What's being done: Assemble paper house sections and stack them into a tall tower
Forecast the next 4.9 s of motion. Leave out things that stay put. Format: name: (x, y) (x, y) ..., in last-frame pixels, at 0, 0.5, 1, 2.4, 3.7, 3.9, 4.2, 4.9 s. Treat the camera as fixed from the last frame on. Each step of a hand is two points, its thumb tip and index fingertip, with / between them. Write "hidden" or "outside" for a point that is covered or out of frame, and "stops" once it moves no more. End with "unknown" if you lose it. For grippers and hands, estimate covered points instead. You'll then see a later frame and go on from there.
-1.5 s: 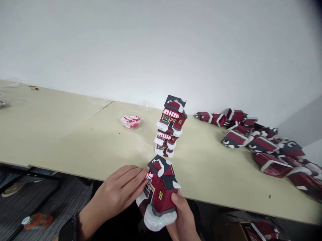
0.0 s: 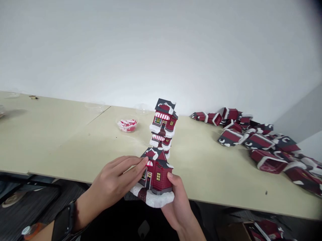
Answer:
red snowy model house: (154, 178) (157, 178) (153, 185) (168, 91) stops
red snowy model house: (231, 138) (231, 138) (231, 138) (231, 138) (231, 138) (231, 138) (231, 138) (216, 149)
red and white striped awning: (148, 163) (152, 166) (148, 176) (163, 89) (165, 88) stops
left hand: (139, 172)/(151, 165) (140, 170)/(155, 164) (150, 175)/(158, 159) unknown
right hand: (168, 169)/(153, 165) (169, 169)/(155, 164) (171, 182)/(156, 167) (170, 86)/(176, 89) (170, 86)/(176, 87) (180, 84)/(178, 88) (207, 113)/(212, 109) (215, 138)/(219, 129)

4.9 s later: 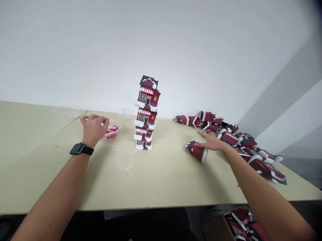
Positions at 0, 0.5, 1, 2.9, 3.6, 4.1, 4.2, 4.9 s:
red snowy model house: (197, 151) (196, 155) (163, 156) (153, 168) (152, 156) (162, 144) (166, 140) (162, 140)
red and white striped awning: hidden hidden hidden hidden hidden (133, 116) (143, 117) (154, 135)
left hand: (107, 120)/(107, 125) (100, 126)/(101, 127) (119, 117)/(117, 111) (30, 124)/(22, 118) (103, 131)/(100, 130) (139, 115)/(135, 121) (144, 112)/(145, 122) (152, 136)/(158, 133)
right hand: (196, 141)/(198, 132) (191, 154)/(194, 139) (166, 152)/(167, 140) (156, 171)/(160, 152) (159, 156)/(148, 141) (170, 143)/(158, 135) (173, 140)/(162, 134) (170, 138)/(159, 133)

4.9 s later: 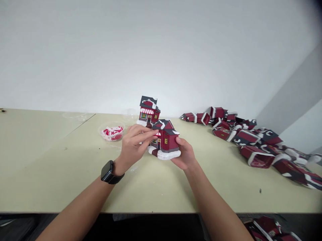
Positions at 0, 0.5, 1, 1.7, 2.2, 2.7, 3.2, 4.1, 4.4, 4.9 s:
red snowy model house: (165, 140) (164, 140) (160, 144) (161, 145) (168, 82) (150, 94) stops
red snowy model house: (256, 156) (256, 156) (256, 156) (256, 156) (256, 156) (256, 156) (256, 156) (218, 147) (212, 149) (185, 140)
red and white striped awning: (157, 134) (159, 134) (156, 135) (159, 142) (164, 78) (146, 92) (148, 90) stops
left hand: (154, 135)/(160, 132) (151, 136)/(161, 136) (152, 133)/(157, 127) (161, 144)/(157, 127) (137, 125)/(136, 121) (139, 127)/(139, 121) (136, 125)/(135, 119) (131, 121)/(130, 116) (128, 121)/(128, 117) (104, 129)/(105, 127)
right hand: (174, 137)/(162, 132) (174, 134)/(161, 132) (173, 140)/(160, 134) (162, 143)/(162, 132) (170, 81)/(175, 72) (148, 90)/(152, 82) (174, 94)/(178, 84) (213, 147)/(217, 137) (210, 156)/(211, 141) (198, 142)/(183, 134)

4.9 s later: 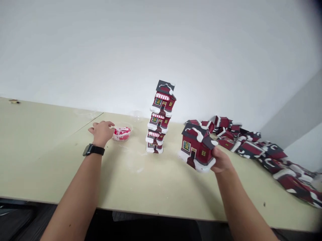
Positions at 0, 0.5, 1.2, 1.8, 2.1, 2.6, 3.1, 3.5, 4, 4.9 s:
red snowy model house: (198, 146) (189, 144) (184, 145) (185, 143) (185, 142) (183, 143) (180, 145) (178, 146) stops
red and white striped awning: hidden hidden (174, 144) (161, 140) (164, 133) (168, 141) (168, 146) (168, 147) (168, 147) (171, 146)
left hand: (114, 128)/(114, 126) (120, 129)/(116, 130) (170, 145)/(176, 142) (164, 133)/(164, 142) (165, 131)/(167, 135) (171, 143)/(167, 144) (171, 141)/(168, 142) (170, 142)/(167, 143) (170, 142)/(167, 143) (172, 142)/(164, 140)
right hand: (208, 149)/(191, 139) (200, 143)/(185, 140) (192, 144)/(177, 140) (191, 143)/(178, 137) (190, 143)/(180, 135) (183, 147)/(181, 135) (180, 152)/(179, 135) (179, 154)/(177, 136) (180, 154)/(177, 136) (184, 151)/(175, 139)

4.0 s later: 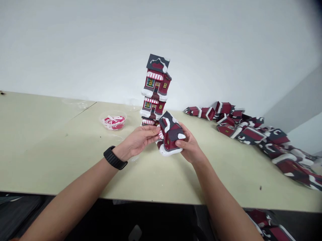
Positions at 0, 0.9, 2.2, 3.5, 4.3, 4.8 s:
red snowy model house: (170, 134) (170, 136) (199, 93) (161, 50) (162, 42) (162, 42)
red and white striped awning: (160, 135) (164, 134) (197, 89) (158, 43) (160, 38) (160, 38)
left hand: (163, 129)/(160, 131) (166, 129)/(157, 127) (152, 127)/(157, 124) (155, 129)/(159, 133) (158, 129)/(161, 132) (158, 127)/(160, 130)
right hand: (174, 142)/(172, 123) (178, 139)/(170, 126) (199, 94)/(204, 82) (162, 47)/(172, 35) (238, 129)/(238, 126) (259, 142)/(273, 136)

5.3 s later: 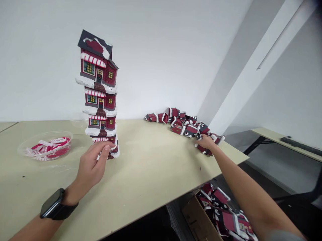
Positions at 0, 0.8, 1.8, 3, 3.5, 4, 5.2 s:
red snowy model house: (98, 63) (98, 63) (98, 63) outside hidden hidden hidden
red snowy model house: (206, 147) (155, 151) (131, 137) (136, 140) (135, 142) (135, 142) (130, 144)
red and white striped awning: (93, 60) (93, 60) (93, 60) outside hidden hidden hidden
left hand: (109, 146)/(114, 147) (114, 150)/(115, 146) (30, 122)/(56, 132) outside unknown
right hand: (194, 141)/(200, 136) (155, 158)/(150, 141) (129, 136)/(137, 128) (135, 135)/(138, 131) (134, 136)/(137, 133) (133, 137)/(136, 133) (129, 138)/(131, 134)

